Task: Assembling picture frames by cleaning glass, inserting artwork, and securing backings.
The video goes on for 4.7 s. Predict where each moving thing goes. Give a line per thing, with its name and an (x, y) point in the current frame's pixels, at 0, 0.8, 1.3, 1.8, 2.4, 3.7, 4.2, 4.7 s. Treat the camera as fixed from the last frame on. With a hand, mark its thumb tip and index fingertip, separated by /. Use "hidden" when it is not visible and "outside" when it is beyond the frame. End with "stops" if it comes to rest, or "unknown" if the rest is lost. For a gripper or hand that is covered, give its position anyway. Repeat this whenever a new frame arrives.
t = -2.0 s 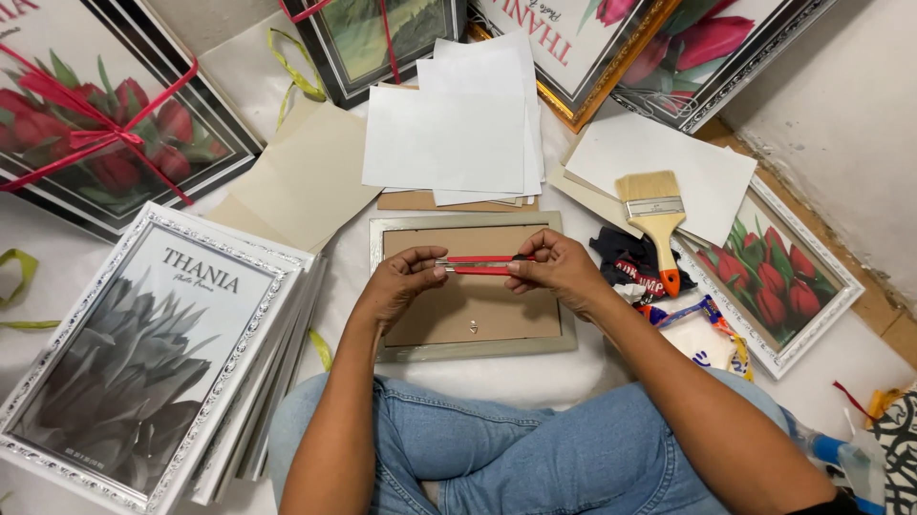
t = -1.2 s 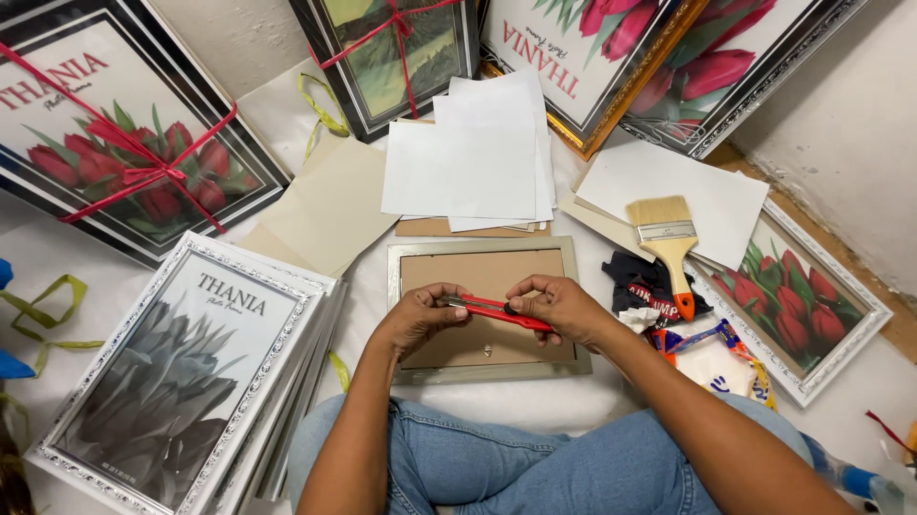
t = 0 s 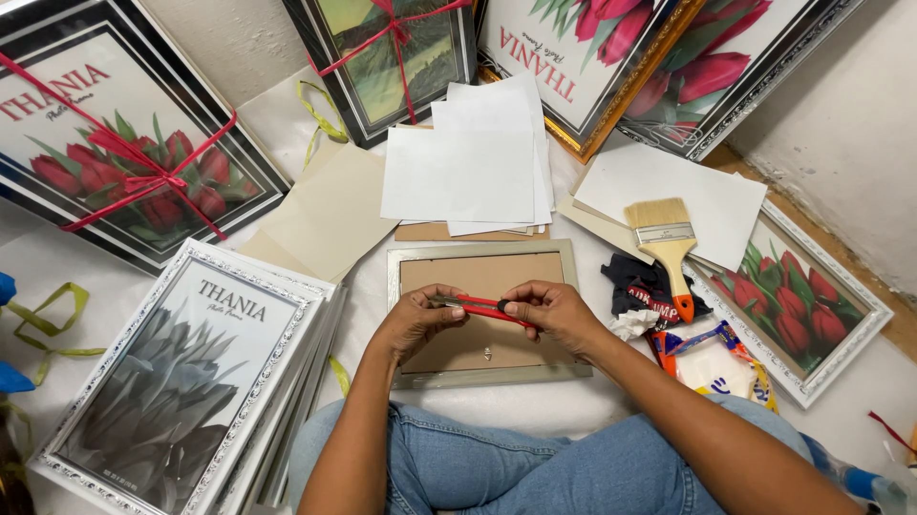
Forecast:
red utility knife: (489, 308) (494, 307) (586, 273) (579, 276) (586, 359) (398, 334) (412, 393) (433, 366)
left hand: (460, 315)/(459, 296) (463, 310)/(461, 287) (402, 267)/(398, 265) (400, 269)/(397, 269) (399, 267)/(398, 268) (354, 259)/(383, 280) (379, 268)/(391, 286) (410, 329)/(381, 303)
right hand: (508, 307)/(508, 301) (505, 309)/(502, 304) (588, 285)/(580, 267) (587, 289)/(581, 272) (597, 383)/(594, 369) (406, 353)/(408, 340) (430, 405)/(428, 398) (468, 364)/(448, 358)

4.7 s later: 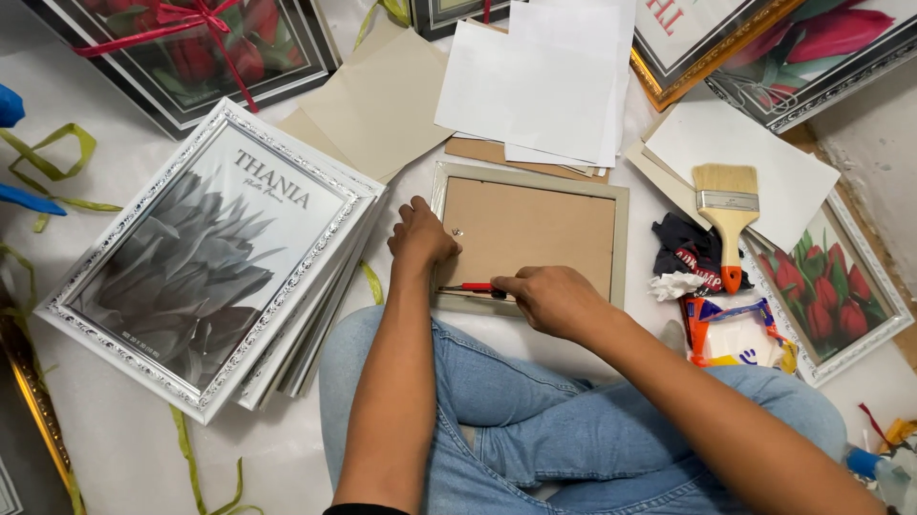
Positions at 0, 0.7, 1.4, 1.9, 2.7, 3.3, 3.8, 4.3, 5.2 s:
red utility knife: (483, 289) (613, 307) (660, 218) (675, 209) (629, 225) (629, 224) (630, 225) (646, 222) (660, 281)
champagne picture frame: (527, 242) (529, 244) (532, 249) (534, 242) (543, 244) (546, 245) (545, 247) (547, 239) (554, 242)
left hand: (451, 248)/(423, 215) (452, 247)/(426, 215) (453, 234)/(427, 218) (443, 230)/(427, 212) (456, 235)/(435, 224) (462, 237)/(434, 225) (460, 236)/(435, 230) (467, 228)/(454, 214) (477, 232)/(460, 225)
right hand: (521, 293)/(498, 284) (661, 312)/(632, 304) (676, 227)/(668, 231) (685, 233)/(676, 213) (624, 252)/(636, 249) (628, 252)/(638, 248) (629, 254)/(638, 247) (637, 241)/(650, 250) (639, 238)/(644, 243)

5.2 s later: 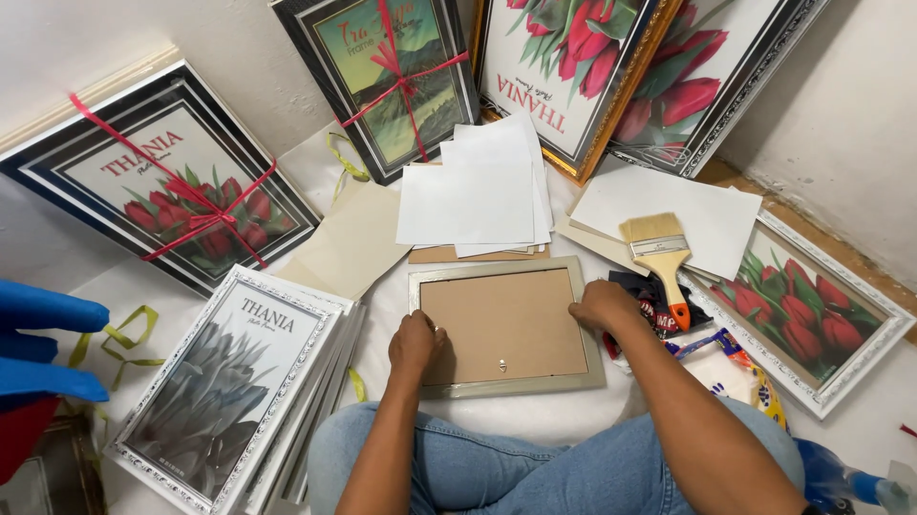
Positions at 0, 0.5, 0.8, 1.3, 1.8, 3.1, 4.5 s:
brown backing board: (502, 326) (502, 326) (502, 326) (502, 328) (501, 326) (492, 243) (462, 196)
left hand: (441, 334)/(427, 330) (430, 327)/(427, 334) (432, 329)/(431, 333) (431, 327)/(429, 333) (427, 307)/(432, 320) (421, 297)/(426, 287) (411, 239)/(411, 236)
right hand: (577, 308)/(590, 310) (575, 308)/(589, 311) (574, 308)/(592, 306) (574, 309)/(592, 304) (574, 308)/(592, 310) (584, 268)/(581, 261) (564, 271)/(565, 273)

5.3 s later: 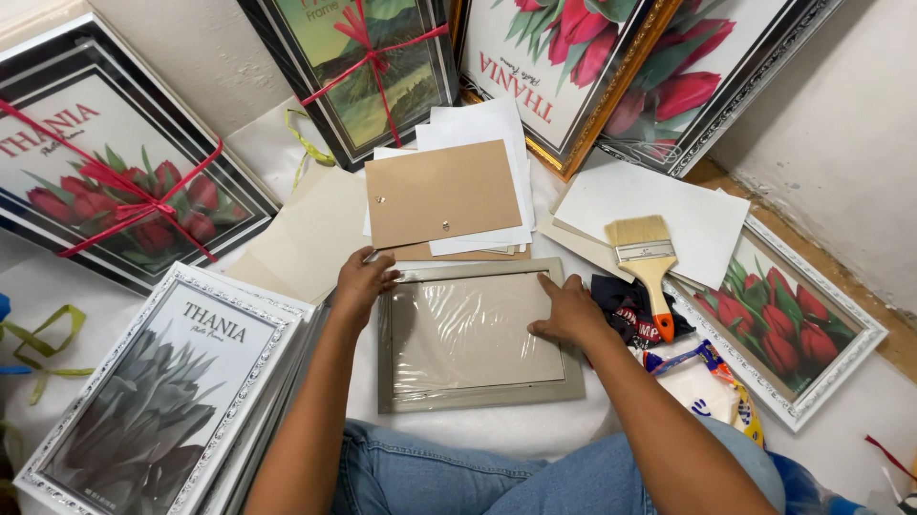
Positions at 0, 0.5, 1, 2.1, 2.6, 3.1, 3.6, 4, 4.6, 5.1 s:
beige cardboard sheet: (477, 332) (477, 332) (477, 332) (478, 336) (480, 331) (480, 332) (583, 233) (864, 178) outside outside
paintbrush with orange-tipped handle: (646, 263) (646, 263) (646, 263) (646, 263) (646, 263) (646, 263) (646, 263) (646, 263) (724, 349) (729, 352)
clear plastic film: (470, 332) (475, 333) (473, 378) (487, 434) stops
left hand: (393, 254)/(369, 253) (383, 337)/(367, 321) (381, 315)/(369, 312) (418, 362)/(395, 324) (428, 369)/(401, 324) (423, 355)/(402, 324) (435, 338)/(413, 312) (653, 313)/(630, 332) (682, 368)/(673, 363) (706, 305)/(722, 282)
right hand: (533, 324)/(542, 277) (534, 318)/(531, 314) (528, 377)/(532, 380) (526, 357)/(555, 287) (528, 355)/(545, 292) (526, 345)/(537, 290) (654, 253)/(653, 240) (877, 244)/(884, 226) outside outside

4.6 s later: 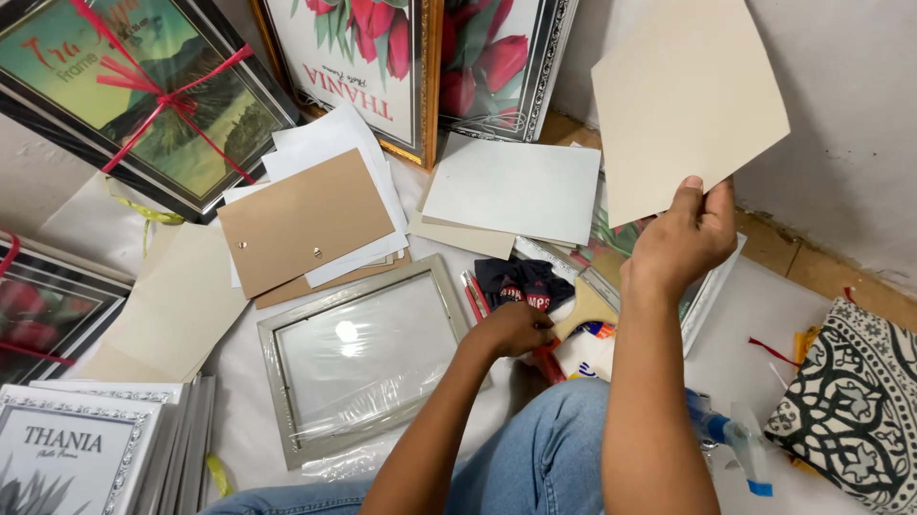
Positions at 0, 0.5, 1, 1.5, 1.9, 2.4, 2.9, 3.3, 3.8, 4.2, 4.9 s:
beige cardboard sheet: (685, 109) (697, 103) (688, 105) (597, 135) (550, 202) (505, 221) stops
white-backed tulip print sheet: (513, 189) (512, 190) (508, 205) (425, 172) (453, 190) (492, 210) (426, 256) (376, 277) (284, 269) (283, 228) (273, 244)
left hand: (550, 335)/(548, 330) (567, 265)/(576, 239) (573, 244)/(571, 240) (406, 209)/(398, 216) (493, 195)/(482, 201) (526, 264)/(500, 243) (386, 264)/(405, 280) (372, 318)/(360, 310) (290, 293)/(292, 307) (295, 237)/(299, 265) (274, 389)/(260, 395)
right hand: (695, 180)/(712, 158) (689, 182)/(713, 152) (681, 189)/(699, 160) (655, 195)/(661, 173) (584, 207)/(621, 189) (546, 228)/(555, 222) (498, 258)/(492, 246) (475, 283)/(490, 268) (427, 301)/(428, 282) (428, 292)/(429, 280) (436, 331)/(455, 325)

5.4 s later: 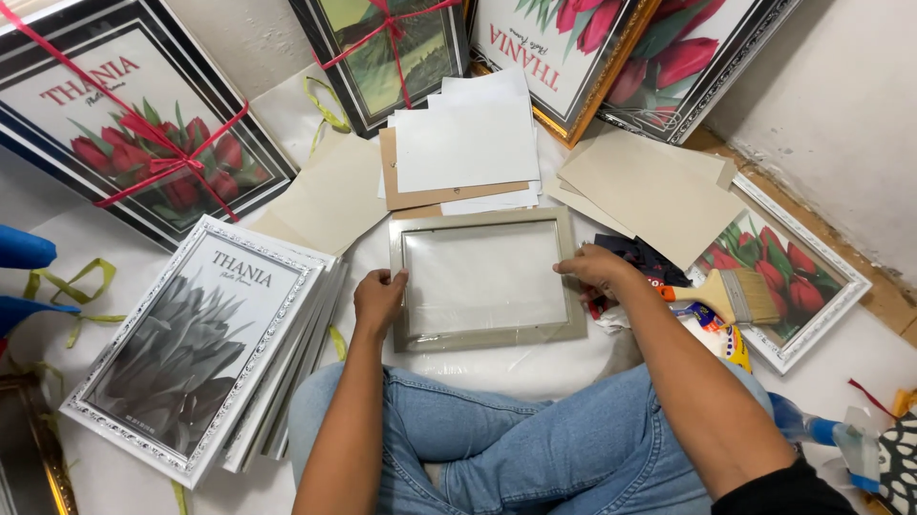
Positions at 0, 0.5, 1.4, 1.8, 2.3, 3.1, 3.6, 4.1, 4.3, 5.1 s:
champagne picture frame: (486, 278) (482, 269) (490, 257) (489, 260) (487, 261) (487, 261) (487, 261) (482, 260) stops
paintbrush with orange-tipped handle: (719, 295) (719, 295) (719, 295) (719, 295) (719, 295) (719, 295) (719, 295) (687, 294) (700, 290) (509, 236)
left hand: (405, 273)/(390, 278) (403, 264)/(385, 267) (423, 288)/(406, 271) (459, 328)/(446, 289) (471, 355)/(467, 301) (479, 338)/(475, 310) (489, 353)/(477, 343) (428, 279)/(411, 259) (401, 263)/(376, 251) (392, 272)/(379, 268)
right hand: (558, 268)/(578, 258) (555, 262)/(572, 251) (521, 332)/(500, 317) (522, 338)/(505, 322) (530, 355)/(529, 352) (599, 262)/(608, 262) (594, 279)/(611, 279) (667, 280)/(670, 272) (686, 304)/(677, 280) (536, 230)/(537, 225)

